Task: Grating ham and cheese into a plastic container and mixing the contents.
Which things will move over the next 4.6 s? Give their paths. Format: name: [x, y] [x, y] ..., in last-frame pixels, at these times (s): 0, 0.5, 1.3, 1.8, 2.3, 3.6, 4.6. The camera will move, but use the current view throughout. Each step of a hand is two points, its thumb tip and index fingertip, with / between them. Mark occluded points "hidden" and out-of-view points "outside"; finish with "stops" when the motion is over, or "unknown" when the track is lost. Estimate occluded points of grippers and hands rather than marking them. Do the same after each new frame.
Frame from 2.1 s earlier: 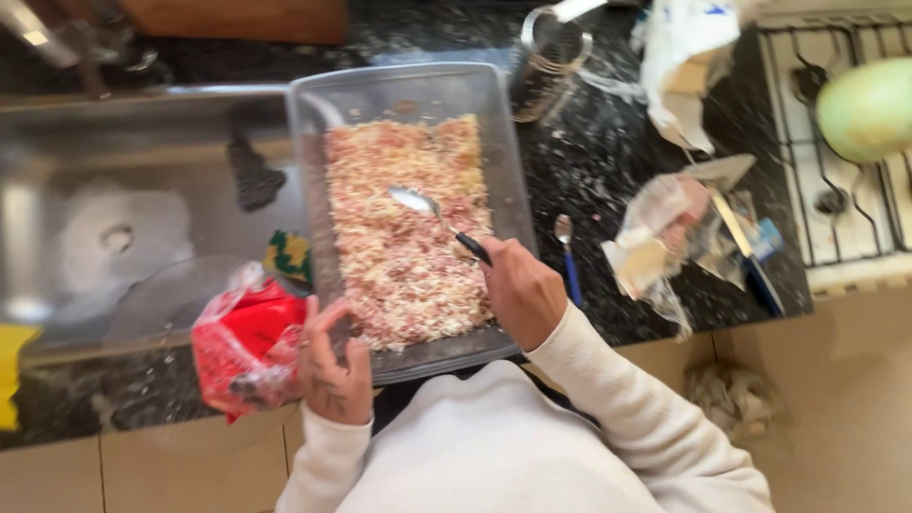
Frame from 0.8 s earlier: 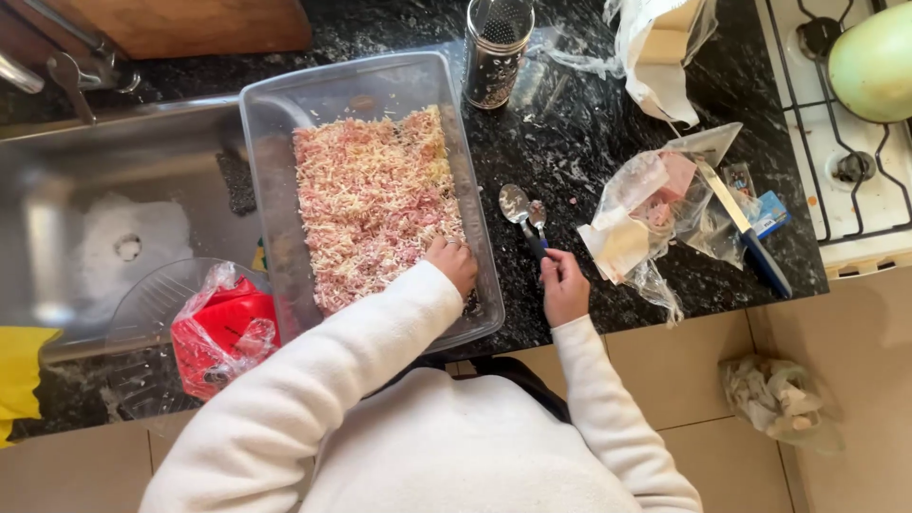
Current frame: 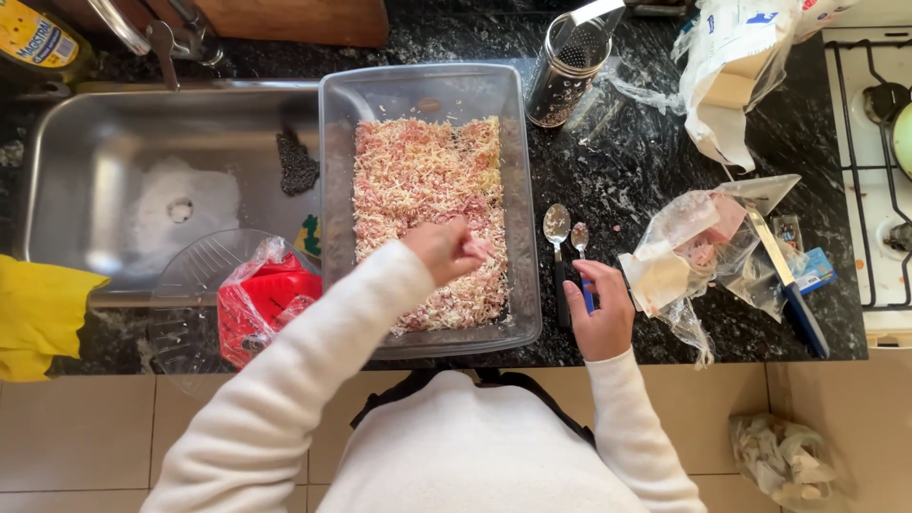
cylindrical metal grater: [566, 71] [566, 71] [566, 71] [571, 96] [569, 74] [365, 274] [357, 274]
small chunk of pink ham: [475, 247] [449, 254] [463, 244] [457, 244] hidden [405, 223] [393, 246]
left hand: [478, 267]/[463, 256] [454, 269]/[446, 257] [516, 113]/[501, 53] [600, 64]/[581, 65] [601, 48]/[583, 76] [354, 298]/[335, 276] [338, 292]/[342, 284]
right hand: [567, 281]/[578, 262] [462, 278]/[465, 240] [461, 260]/[469, 231] [456, 258]/[466, 228] [466, 247]/[470, 225] [411, 228]/[403, 210] [420, 251]/[403, 238]

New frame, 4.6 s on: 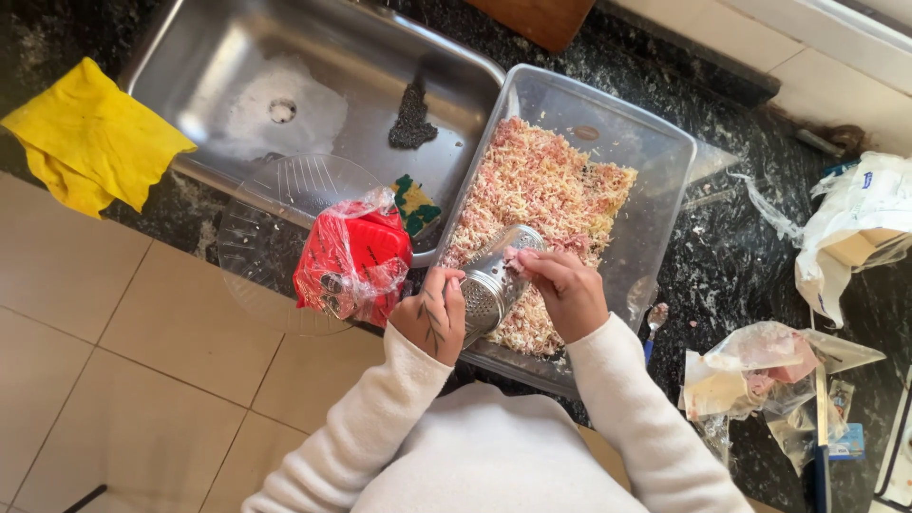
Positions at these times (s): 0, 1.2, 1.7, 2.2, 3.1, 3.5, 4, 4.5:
small chunk of pink ham: [513, 259] [530, 266] [517, 279] [506, 279] [530, 261] [510, 286] [507, 281] [528, 260]
right hand: [531, 274]/[523, 255] [550, 261]/[534, 251] [523, 294]/[514, 275] [517, 306]/[501, 289] [542, 286]/[526, 266] [525, 307]/[505, 287] [524, 301]/[503, 280] [533, 280]/[519, 265]

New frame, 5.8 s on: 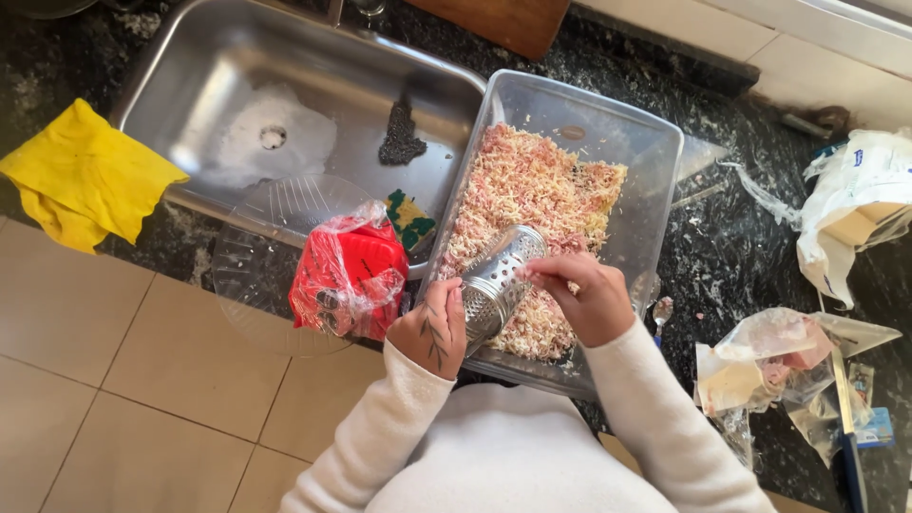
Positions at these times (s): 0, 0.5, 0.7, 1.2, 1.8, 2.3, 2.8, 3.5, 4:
small chunk of pink ham: [526, 272] [502, 280] [510, 272] [536, 266] [528, 276] [550, 274] [515, 284] [515, 263] [509, 276]
right hand: [535, 279]/[528, 266] [513, 291]/[505, 276] [520, 283]/[514, 267] [541, 268]/[538, 257] [512, 292]/[515, 269] [558, 285]/[547, 262] [529, 306]/[512, 279] [535, 281]/[511, 258] [528, 305]/[503, 281]

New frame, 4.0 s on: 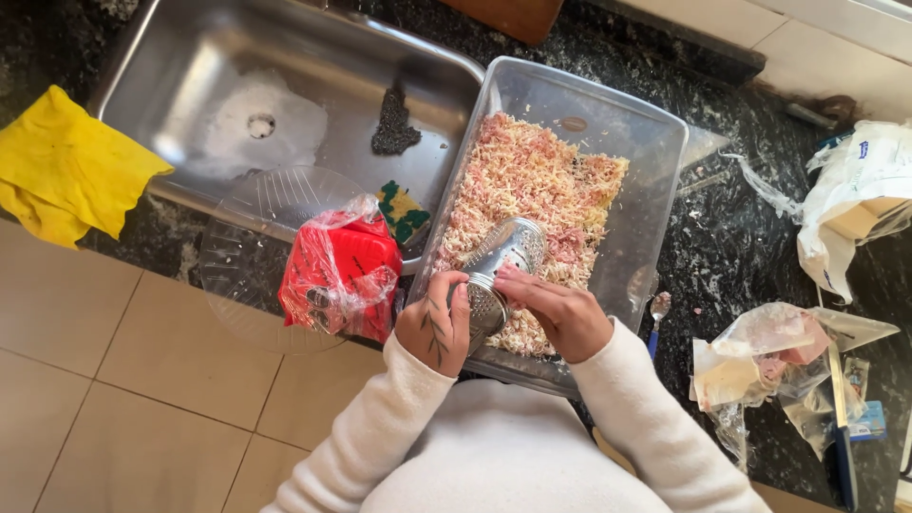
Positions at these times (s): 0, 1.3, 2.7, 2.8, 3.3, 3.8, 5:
cylindrical metal grater: [499, 272] [491, 279] [495, 289] [494, 290] [492, 289] stops
small chunk of pink ham: [506, 274] [499, 254] [539, 249] [537, 250] [529, 255] [510, 270] [525, 262]
right hand: [525, 303]/[500, 279] [523, 283]/[495, 254] [558, 250]/[543, 233] [565, 246]/[549, 230] [544, 270]/[548, 254] [517, 282]/[514, 261] [527, 276]/[523, 243]

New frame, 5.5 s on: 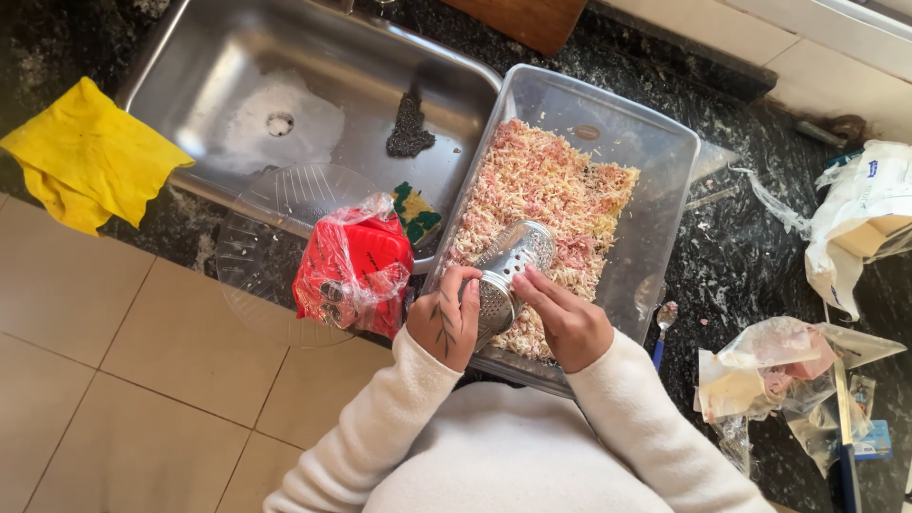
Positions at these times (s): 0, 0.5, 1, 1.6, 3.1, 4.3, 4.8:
small chunk of pink ham: [520, 279] [528, 265] [519, 272] [516, 269] [509, 259] [528, 271] hidden
right hand: [544, 301]/[516, 277] [551, 276]/[529, 255] [544, 308]/[523, 271] [528, 300]/[514, 288] [514, 277]/[499, 259] [543, 278]/[531, 260] [545, 312]/[502, 276]

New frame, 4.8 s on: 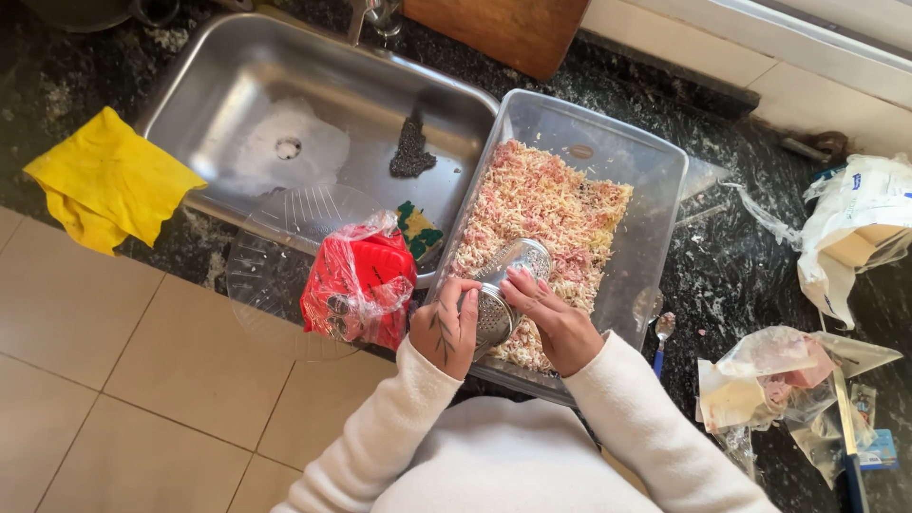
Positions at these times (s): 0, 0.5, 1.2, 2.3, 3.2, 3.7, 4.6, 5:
right hand: [548, 318]/[506, 283] [556, 296]/[511, 264] [538, 315]/[508, 284] [551, 314]/[510, 287] [553, 304]/[520, 276] [560, 303]/[519, 275] [549, 305]/[513, 279] [559, 292]/[532, 262]

